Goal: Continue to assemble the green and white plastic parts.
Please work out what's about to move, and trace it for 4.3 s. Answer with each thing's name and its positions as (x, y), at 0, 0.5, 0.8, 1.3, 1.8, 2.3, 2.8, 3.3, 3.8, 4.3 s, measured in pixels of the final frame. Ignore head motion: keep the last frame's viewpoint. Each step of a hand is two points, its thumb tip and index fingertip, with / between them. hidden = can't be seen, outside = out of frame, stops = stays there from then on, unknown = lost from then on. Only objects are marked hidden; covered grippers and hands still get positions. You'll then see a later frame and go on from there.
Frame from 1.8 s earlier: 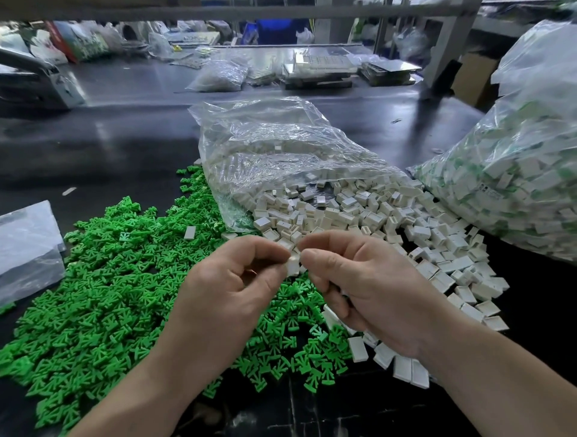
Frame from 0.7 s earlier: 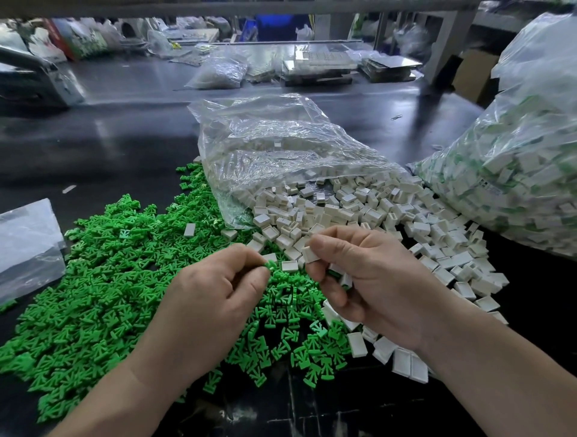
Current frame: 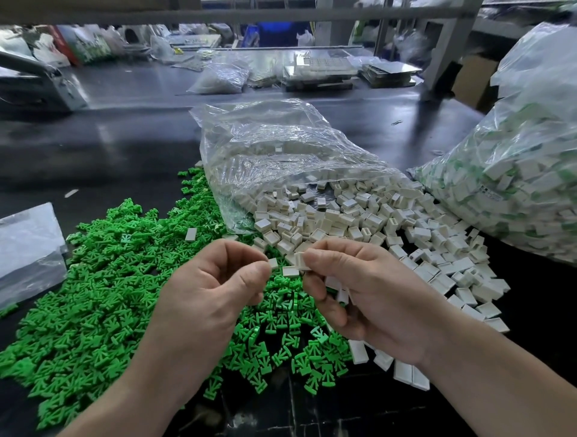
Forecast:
handful of assembled green and white parts: (338, 289) hidden hidden hidden hidden (336, 307) (361, 266) (340, 282) (325, 296) (335, 282)
white plastic housing: (302, 261) (294, 265) (293, 268) (290, 282) (291, 274) (292, 265) (357, 255) hidden hidden hidden
green plastic clip: (280, 266) (282, 266) (283, 268) (282, 282) (305, 275) (327, 269) (347, 262) hidden hidden hidden
white plastic housing: (271, 263) hidden hidden hidden hidden hidden (274, 265) (267, 268) (298, 269) (319, 260)
left hand: (268, 269)/(269, 267) (273, 274)/(277, 273) (276, 268)/(282, 268) (284, 270)/(306, 264) (291, 275)/(310, 261) (288, 265)/(309, 253) (272, 294)/(278, 270) (272, 274)/(275, 249) (304, 284)/(297, 257) (269, 255)/(273, 260)
right hand: (299, 258)/(309, 273) (294, 261)/(300, 279) (294, 266)/(296, 283) (291, 278)/(283, 290) (292, 270)/(277, 289) (295, 262)/(285, 284) (332, 237)/(338, 243) (303, 258)/(309, 261) (292, 269)/(271, 274) (311, 238)/(312, 256)

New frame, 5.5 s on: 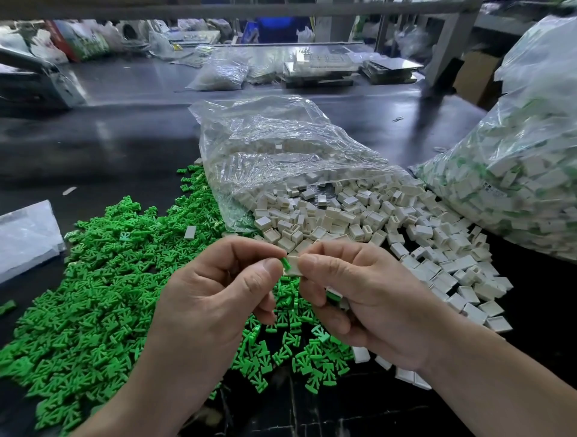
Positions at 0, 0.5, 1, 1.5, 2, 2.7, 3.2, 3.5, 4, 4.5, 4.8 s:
handful of assembled green and white parts: (336, 296) (335, 308) (340, 305) (336, 311) (332, 313) (331, 320) (332, 304) (344, 277) (356, 276) stops
white plastic housing: (294, 265) (291, 273) (297, 276) (291, 273) (286, 271) (291, 269) (294, 268) (333, 256) hidden hidden hidden
green plastic clip: (285, 264) (284, 269) (286, 275) (281, 273) (278, 271) (282, 269) (285, 268) (322, 252) hidden hidden hidden
white plastic housing: hidden hidden hidden hidden hidden hidden hidden hidden (260, 253) (285, 269) (289, 264)
left hand: (277, 273)/(283, 261) (286, 278)/(288, 261) (286, 286)/(293, 262) (283, 266)/(311, 255) (285, 263)/(305, 255) (294, 276)/(304, 262) (268, 263)/(284, 259) (293, 279)/(296, 224) (256, 297)/(273, 269) (287, 259)/(275, 251) (288, 271)/(285, 262)
right hand: (298, 265)/(304, 284) (293, 272)/(297, 292) (296, 276)/(302, 291) (295, 270)/(282, 289) (294, 268)/(284, 294) (292, 274)/(275, 288) (293, 266)/(303, 293) (326, 258)/(317, 256) (325, 259)/(319, 245) (280, 276)/(282, 277) (283, 271)/(283, 277)

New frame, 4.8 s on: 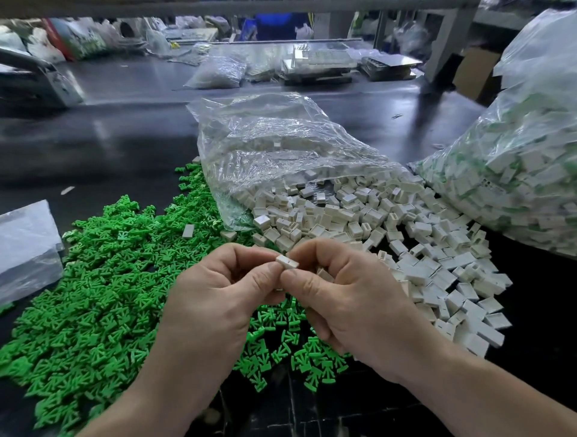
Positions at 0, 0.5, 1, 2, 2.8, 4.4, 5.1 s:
handful of assembled green and white parts: (351, 274) (349, 275) (342, 281) (334, 307) hidden (336, 309) (359, 266)
white plastic housing: (287, 262) (315, 243) (309, 246) (289, 262) (285, 271) (292, 266) (358, 242)
green plastic clip: hidden hidden hidden (277, 261) (282, 273) (286, 266) (353, 254)
left hand: (286, 269)/(283, 260) (268, 286)/(253, 269) (262, 289)/(258, 294) (271, 272)/(280, 277) (277, 251)/(283, 284) (283, 276)/(296, 250) (290, 278)/(288, 237)
right hand: (280, 269)/(281, 275) (316, 261)/(300, 236) (305, 249)/(300, 254) (291, 265)/(289, 278) (284, 269)/(291, 291) (323, 269)/(325, 291) (339, 221)/(336, 242)

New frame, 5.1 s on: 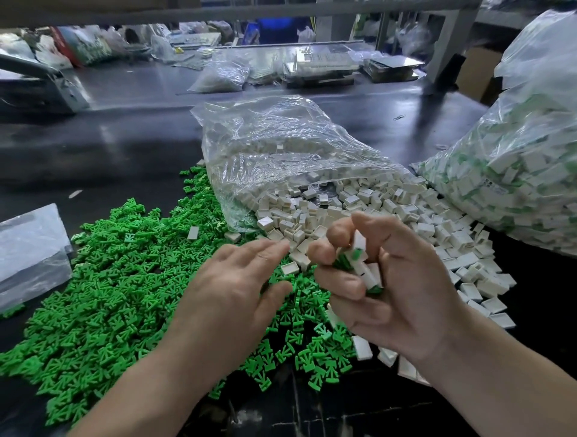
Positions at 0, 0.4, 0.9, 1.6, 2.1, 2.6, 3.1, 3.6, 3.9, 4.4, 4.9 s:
handful of assembled green and white parts: (361, 266) (351, 276) (349, 278) (348, 292) (340, 298) (343, 288) (341, 299) (338, 311) (337, 318) (335, 309) (332, 300)
white plastic housing: (289, 268) (292, 272) (294, 283) (298, 275) (302, 268) (305, 260) (300, 259) (293, 274) (289, 279) (294, 270) (299, 259)
green plastic clip: hidden hidden hidden (284, 270) (285, 258) (291, 264) (287, 261) (283, 273) (280, 280) (285, 269) (291, 256)
left hand: (293, 279)/(291, 238) (289, 297)/(292, 279) (293, 298)/(296, 275) (288, 277)/(292, 264) (296, 261)/(295, 254) (282, 275)/(284, 270) (281, 269)/(283, 273) (294, 281)/(291, 293) (267, 249)/(290, 263) (241, 230)/(307, 293) (297, 262)/(296, 242)
right hand: (340, 222)/(338, 243) (320, 249)/(315, 249) (314, 252)/(311, 251) (307, 260)/(303, 262) (295, 269)/(284, 256) (300, 260)/(309, 266) (296, 261)/(296, 275) (292, 268)/(304, 297) (283, 273)/(292, 296) (247, 313)/(220, 313) (294, 259)/(300, 285)

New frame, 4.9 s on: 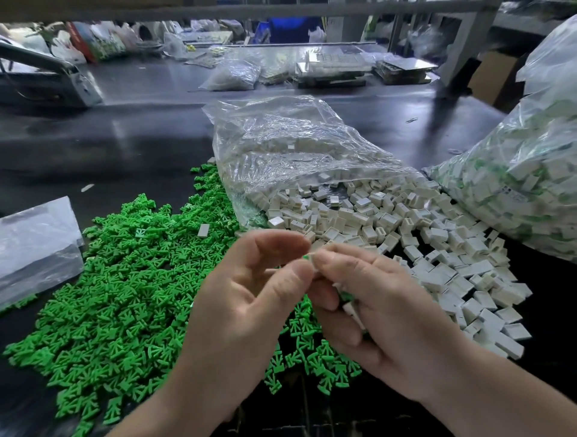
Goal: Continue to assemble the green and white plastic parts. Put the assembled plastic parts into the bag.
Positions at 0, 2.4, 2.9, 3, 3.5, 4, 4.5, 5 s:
white plastic housing: hidden hidden hidden hidden hidden hidden (329, 245) (310, 249)
white plastic housing: hidden hidden hidden hidden hidden hidden (361, 272) (351, 281)
left hand: (314, 264)/(312, 244) (342, 387)/(292, 238) (342, 343)/(315, 242) (330, 323)/(320, 253) (297, 292)/(305, 278) (290, 264)/(298, 248) (287, 260)/(291, 242) (287, 259)/(288, 242)
right hand: (311, 261)/(315, 287) (437, 302)/(440, 177) (327, 322)/(323, 238) (321, 305)/(315, 239) (320, 263)/(320, 245) (343, 225)/(332, 216) (328, 233)/(330, 248) (315, 251)/(316, 262)

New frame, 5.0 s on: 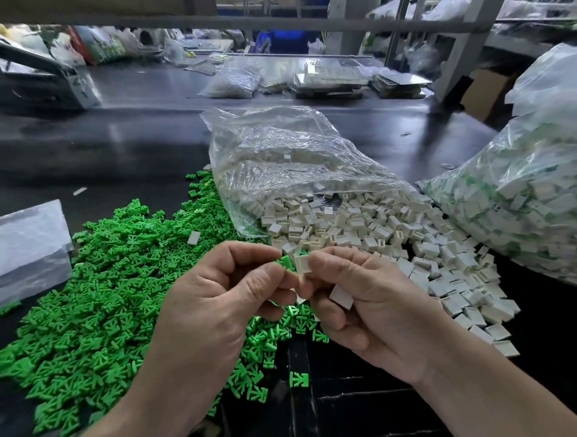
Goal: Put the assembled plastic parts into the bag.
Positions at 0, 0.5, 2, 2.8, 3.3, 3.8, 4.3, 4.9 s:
white plastic housing: (302, 263) (296, 273) (288, 275) (293, 268) (317, 266) (325, 300) (356, 278) hidden
green plastic clip: (285, 263) (285, 272) (282, 275) (288, 268) (308, 257) (319, 313) (355, 289) hidden
white plastic housing: (342, 296) hidden hidden hidden (319, 303) (287, 274) (330, 249) (296, 272)
green plastic clip: (298, 379) (298, 379) (298, 379) (298, 379) (298, 379) (298, 379) (298, 379) (284, 280)
left hand: (279, 274)/(280, 256) (273, 276)/(282, 266) (287, 267)/(308, 258) (278, 259)/(310, 254) (328, 322)/(322, 294) (292, 275)/(290, 271) (318, 417)/(300, 375) (279, 283)/(279, 287)
right hand: (307, 266)/(308, 276) (299, 272)/(306, 288) (292, 266)/(275, 281) (294, 261)/(289, 285) (310, 254)/(289, 266) (303, 278)/(288, 269) (327, 239)/(338, 251) (291, 281)/(289, 290)

